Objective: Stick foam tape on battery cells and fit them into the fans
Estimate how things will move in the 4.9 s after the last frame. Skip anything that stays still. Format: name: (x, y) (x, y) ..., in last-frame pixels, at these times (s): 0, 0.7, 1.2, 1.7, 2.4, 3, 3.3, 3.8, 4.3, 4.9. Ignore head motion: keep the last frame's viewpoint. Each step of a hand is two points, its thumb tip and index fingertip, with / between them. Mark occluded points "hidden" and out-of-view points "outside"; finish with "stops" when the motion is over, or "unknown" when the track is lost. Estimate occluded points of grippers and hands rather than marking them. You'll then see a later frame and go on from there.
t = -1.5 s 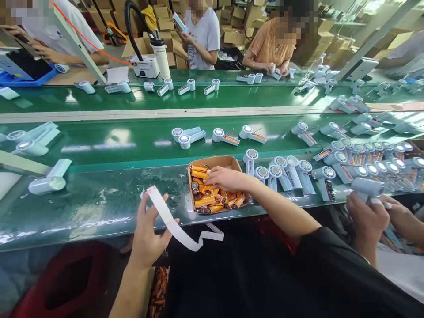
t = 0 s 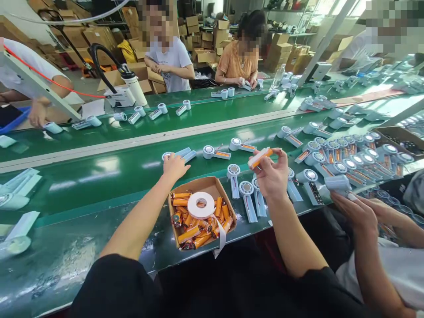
white foam tape roll: (201, 205) (201, 205) (201, 205) (187, 210) (169, 228) (180, 220) (194, 217) (196, 208) stops
orange battery cell: (260, 158) (196, 164) (197, 167) (239, 160) stops
orange battery cell: hidden hidden hidden hidden (194, 195) (198, 206) (248, 156) (238, 144) (200, 155) (190, 167)
light blue fan housing: (184, 157) (192, 167) (192, 167) (232, 159) stops
light blue fan housing: (174, 155) (174, 155) (174, 155) (174, 155) (174, 155) (174, 155) (174, 155) (207, 148) (182, 163) (184, 167)
left hand: (191, 164)/(189, 163) (194, 166)/(190, 167) (199, 160)/(197, 156) (188, 224)/(190, 212) (170, 244)/(173, 232) (181, 232)/(190, 221) (192, 231)/(198, 217) (208, 153)/(204, 155) (179, 172)/(180, 172) (192, 162)/(189, 160)
right hand: (264, 159)/(271, 151) (195, 167)/(194, 165) (200, 170)/(194, 168) (206, 257)/(218, 262) (201, 193)/(201, 179) (196, 221)/(194, 199) (245, 159)/(248, 147) (239, 148)/(238, 148) (198, 157)/(197, 147) (190, 172)/(188, 167)

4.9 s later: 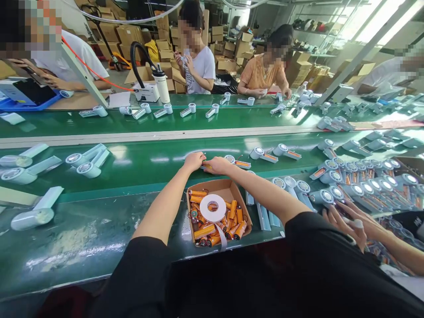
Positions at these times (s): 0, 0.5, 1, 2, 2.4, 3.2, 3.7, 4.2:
white foam tape roll: (213, 208) (213, 208) (213, 208) (186, 208) (197, 222) (208, 222) (209, 218) (209, 218)
orange battery cell: (206, 166) hidden hidden (231, 170) stops
orange battery cell: hidden hidden hidden hidden (230, 190) (277, 169) (309, 213) (279, 217)
light blue fan housing: (202, 165) (210, 158) (221, 161) (223, 168) stops
light blue fan housing: (40, 212) (40, 212) (40, 212) (40, 212) (40, 212) (40, 212) (82, 231) (112, 244)
left hand: (206, 162)/(203, 159) (207, 155)/(205, 159) (214, 152)/(211, 154) (186, 226)/(195, 214) (191, 235)/(201, 225) (200, 234)/(201, 214) unknown
right hand: (204, 171)/(202, 166) (208, 162)/(209, 163) (220, 157)/(219, 162) (219, 195)/(211, 191) (231, 193)/(229, 189) (282, 161)/(275, 156) (303, 210)/(320, 220) (279, 211)/(287, 216)

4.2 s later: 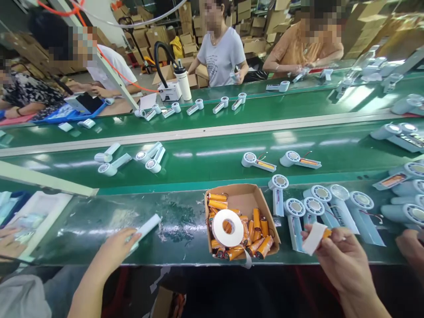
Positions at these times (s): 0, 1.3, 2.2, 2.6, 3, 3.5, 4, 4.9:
orange battery cell: (318, 237) (230, 162) (259, 167) stops
light blue fan housing: (144, 230) (227, 161) (250, 165) stops
bunch of light blue fan housings: (295, 210) (295, 210) (303, 205) (306, 218) (182, 204) (170, 213) (154, 225) (117, 218)
bunch of light blue fan housings: (344, 208) (344, 208) (344, 208) (344, 208) (344, 208) (344, 208) (330, 193) (158, 195)
left hand: (133, 233)/(134, 237) (232, 155)/(227, 155) (291, 187)/(270, 176) (295, 198)/(280, 182) (116, 225)/(118, 212) unknown
right hand: (319, 232)/(332, 237) (228, 168)/(226, 163) (280, 217)/(287, 206) (284, 221)/(286, 213) (187, 238)/(188, 218) unknown

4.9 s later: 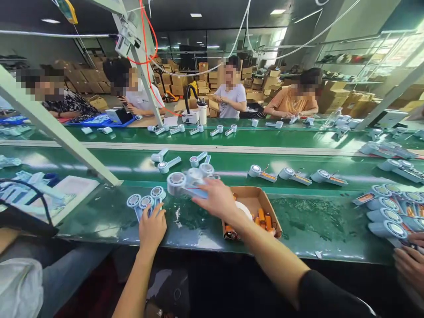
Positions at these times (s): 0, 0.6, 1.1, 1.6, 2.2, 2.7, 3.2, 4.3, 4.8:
white foam tape roll: (242, 211) (239, 212) (227, 209) (216, 210) (232, 215) (241, 202) (269, 232) (238, 209) (238, 209)
orange battery cell: hidden hidden hidden (233, 190) (268, 203) (293, 175) (309, 171) (252, 166) (249, 173)
bunch of light blue fan housings: (191, 181) (182, 196) stops
light blue fan housing: (205, 163) (205, 163) (205, 163) (205, 163) (205, 163) (205, 163) (205, 163) (244, 173) (245, 174)
left hand: (161, 216)/(168, 212) (205, 223)/(212, 210) (221, 220)/(233, 211) (212, 221)/(223, 211) (224, 218)/(239, 219) (250, 218)/(255, 205) (256, 230)/(273, 234) (241, 175)/(238, 175) (244, 173)/(241, 170)
right hand: (193, 200)/(194, 190) (231, 236)/(236, 224) (266, 297)/(259, 292) (229, 196)/(226, 196) (258, 218)/(256, 213) (286, 181)/(285, 176) (306, 174)/(312, 171) (249, 170)/(244, 167) (246, 180)/(241, 176)

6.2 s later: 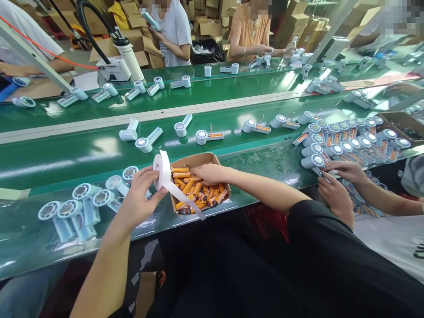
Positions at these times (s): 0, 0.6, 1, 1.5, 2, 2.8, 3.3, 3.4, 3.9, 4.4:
white foam tape roll: (162, 170) (172, 184) (181, 186) (187, 181) (193, 172) stops
orange battery cell: hidden (209, 169) (207, 157) (209, 164) (240, 142) (211, 137) (205, 137) (207, 138) hidden hidden
light blue fan housing: (183, 126) (183, 126) (183, 126) (183, 126) (198, 115) (201, 140) (203, 136) (207, 136) (206, 132) (214, 131)
left hand: (162, 187)/(164, 178) (170, 200)/(174, 190) (176, 199)/(187, 189) (199, 190)/(196, 183) (202, 130)/(197, 126) (186, 141)/(201, 142) (201, 138)/(202, 141) (203, 134)/(203, 138) unknown
right hand: (201, 183)/(193, 178) (207, 168)/(206, 166) (204, 165)/(203, 160) (207, 161)/(206, 152) (240, 137)/(245, 128) (205, 136)/(209, 130) (207, 134)/(208, 128) (207, 135)/(207, 130) (203, 130)/(205, 126) unknown

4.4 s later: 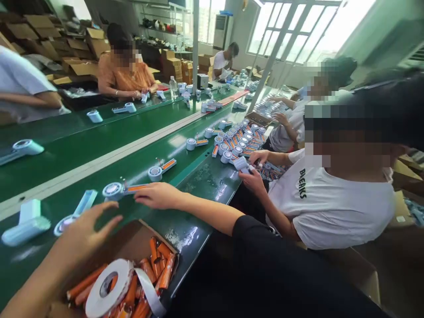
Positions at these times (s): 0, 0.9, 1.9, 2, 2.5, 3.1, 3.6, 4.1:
white foam tape roll: (109, 287) outside outside outside outside (100, 296) stops
orange battery cell: hidden outside (144, 293) (147, 292) (140, 274) (159, 213) (165, 192) (139, 191)
light blue fan housing: (132, 188) (150, 177) stops
light blue fan housing: (26, 225) (26, 225) (26, 225) (26, 225) (26, 225) (66, 200) (78, 195) (78, 195)
light blue fan housing: (76, 215) (76, 215) (76, 215) (76, 215) (76, 215) (76, 215) (140, 193) (143, 196)
left hand: (120, 217)/(122, 207) outside outside outside outside (87, 202)/(80, 198) (130, 208)/(131, 204) (129, 194)/(131, 195)

